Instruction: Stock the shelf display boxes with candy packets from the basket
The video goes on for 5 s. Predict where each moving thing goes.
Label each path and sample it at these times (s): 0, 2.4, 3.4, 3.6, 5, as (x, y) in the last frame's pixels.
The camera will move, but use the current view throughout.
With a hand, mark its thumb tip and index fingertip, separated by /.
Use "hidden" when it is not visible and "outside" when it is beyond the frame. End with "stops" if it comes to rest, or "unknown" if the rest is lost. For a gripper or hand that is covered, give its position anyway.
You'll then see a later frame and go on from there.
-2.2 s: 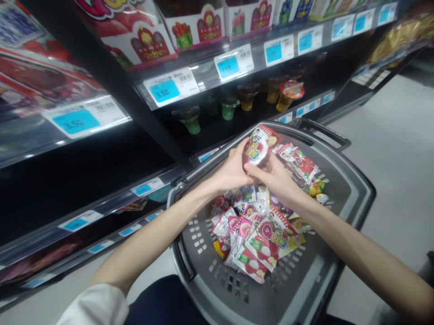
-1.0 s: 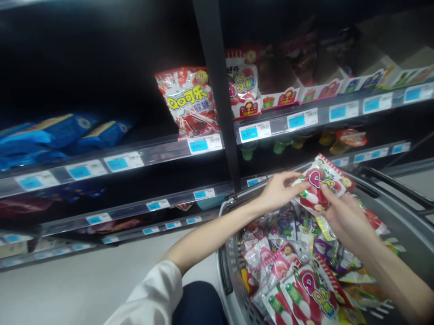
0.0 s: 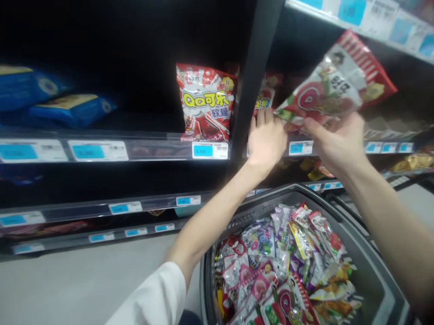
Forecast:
red lychee QQ candy packet: (334, 88) hidden hidden hidden (283, 143)
left hand: (283, 127)/(281, 120) (276, 136)/(269, 119) (281, 234)/(279, 234) (281, 234)/(279, 234) (292, 229)/(296, 188)
right hand: (305, 118)/(320, 105) (255, 107)/(254, 109) (274, 264)/(262, 259) (278, 268)/(271, 272) (325, 211)/(329, 213)

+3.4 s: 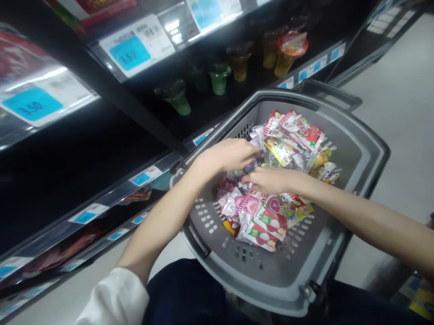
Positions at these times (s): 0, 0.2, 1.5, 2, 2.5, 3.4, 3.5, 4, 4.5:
pink peach QQ candy packet: hidden hidden (273, 125) (265, 131) (264, 132) (266, 124) (257, 107) (238, 96) (240, 98)
left hand: (251, 158)/(252, 159) (251, 158)/(252, 159) (257, 148)/(248, 94) (242, 156)/(247, 107) (242, 158)/(245, 111) (276, 133)/(279, 107) (259, 101)/(277, 106) (180, 73)/(260, 95) (199, 76)/(262, 107)
right hand: (255, 186)/(245, 187) (259, 187)/(255, 192) (292, 107)/(298, 107) (290, 108)/(299, 108) (290, 108)/(303, 109) (311, 82)/(300, 90) (308, 82)/(302, 78) (273, 118)/(267, 98) (271, 117)/(272, 99)

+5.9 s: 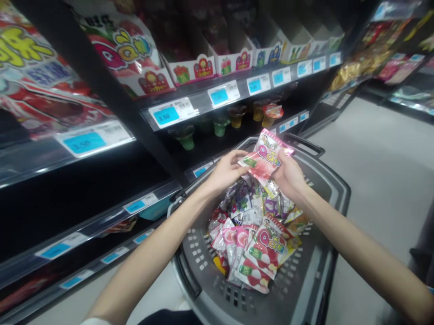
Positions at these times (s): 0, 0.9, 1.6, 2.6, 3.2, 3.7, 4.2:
pink peach QQ candy packet: (267, 158) (259, 129) outside hidden hidden hidden hidden
red lychee QQ candy packet: (267, 246) (267, 246) (267, 246) (267, 246) (267, 246) (267, 246) (275, 184)
left hand: (252, 169)/(250, 156) (248, 166)/(256, 150) (248, 189)/(252, 190) (247, 198)/(253, 199) (246, 202)/(249, 201) (261, 199)/(255, 204) (263, 203)/(275, 162)
right hand: (277, 147)/(271, 150) (261, 139)/(273, 114) (234, 19)/outside unknown

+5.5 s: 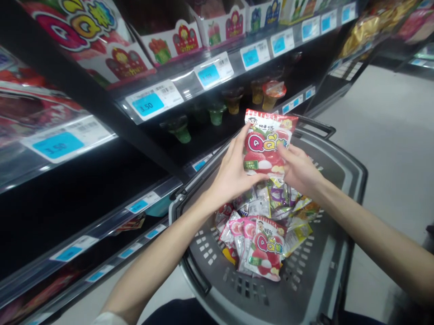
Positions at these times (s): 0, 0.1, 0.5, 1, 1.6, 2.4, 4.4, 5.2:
red lychee QQ candy packet: (267, 144) (268, 142) (264, 143) (257, 140) (261, 141) (268, 139) (278, 137) (281, 141)
left hand: (275, 178)/(254, 120) (273, 176)/(254, 121) (258, 171)/(263, 134) (246, 168)/(255, 137) (245, 169)/(252, 140) (257, 150)/(258, 142) (260, 146)/(268, 153) (153, 34)/(139, 21)
right hand: (275, 142)/(267, 141) (275, 143)/(267, 139) (275, 146)/(267, 143) (276, 143)/(277, 151) (274, 146)/(276, 150) (285, 138)/(290, 147) (271, 157)/(268, 145) (270, 157)/(269, 149)

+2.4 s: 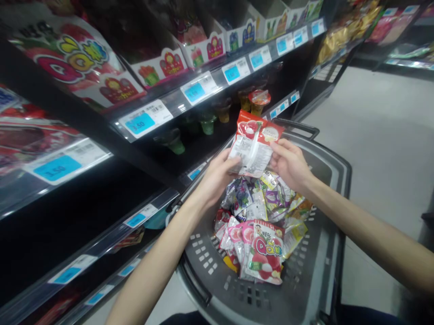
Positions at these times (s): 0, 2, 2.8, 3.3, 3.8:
red lychee QQ candy packet: (255, 144) (261, 143) (265, 146) (263, 147) outside
left hand: (243, 157)/(245, 149) (247, 152)/(256, 157) (139, 65)/(127, 55) (128, 71)/(119, 56) (128, 71)/(135, 63)
right hand: (268, 143)/(275, 151) (258, 161)/(256, 150) (257, 162)/(256, 154) (257, 158)/(257, 148) (40, 21)/outside

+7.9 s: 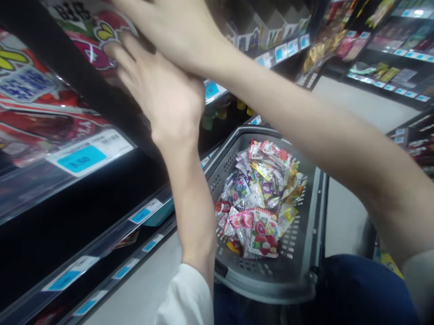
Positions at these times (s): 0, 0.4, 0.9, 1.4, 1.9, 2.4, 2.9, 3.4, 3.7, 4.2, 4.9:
red lychee QQ candy packet: (88, 34) (103, 30) stops
red strawberry QQ candy packet: (277, 154) (277, 154) (281, 149) (285, 143) (261, 142) (255, 131) (261, 132) (258, 132) (256, 130) (277, 138) (278, 141)
left hand: (175, 54)/(156, 43) (233, 55)/(221, 58) (285, 131)/(278, 129) (274, 161)/(268, 141) (253, 161)/(260, 137) (243, 128)/(251, 128) (239, 129)/(256, 128) (243, 129)/(253, 126) (249, 133)/(249, 125) (274, 166)/(293, 156) (280, 170)/(292, 155)
right hand: outside (264, 128)/(263, 120) (266, 159)/(265, 149) (279, 132)/(276, 134) (262, 131)/(250, 132) (266, 133)/(261, 132) (271, 131)/(264, 132) (267, 134)/(265, 131) (273, 128)/(259, 131) (291, 123)/(258, 126) (295, 124)/(262, 128)

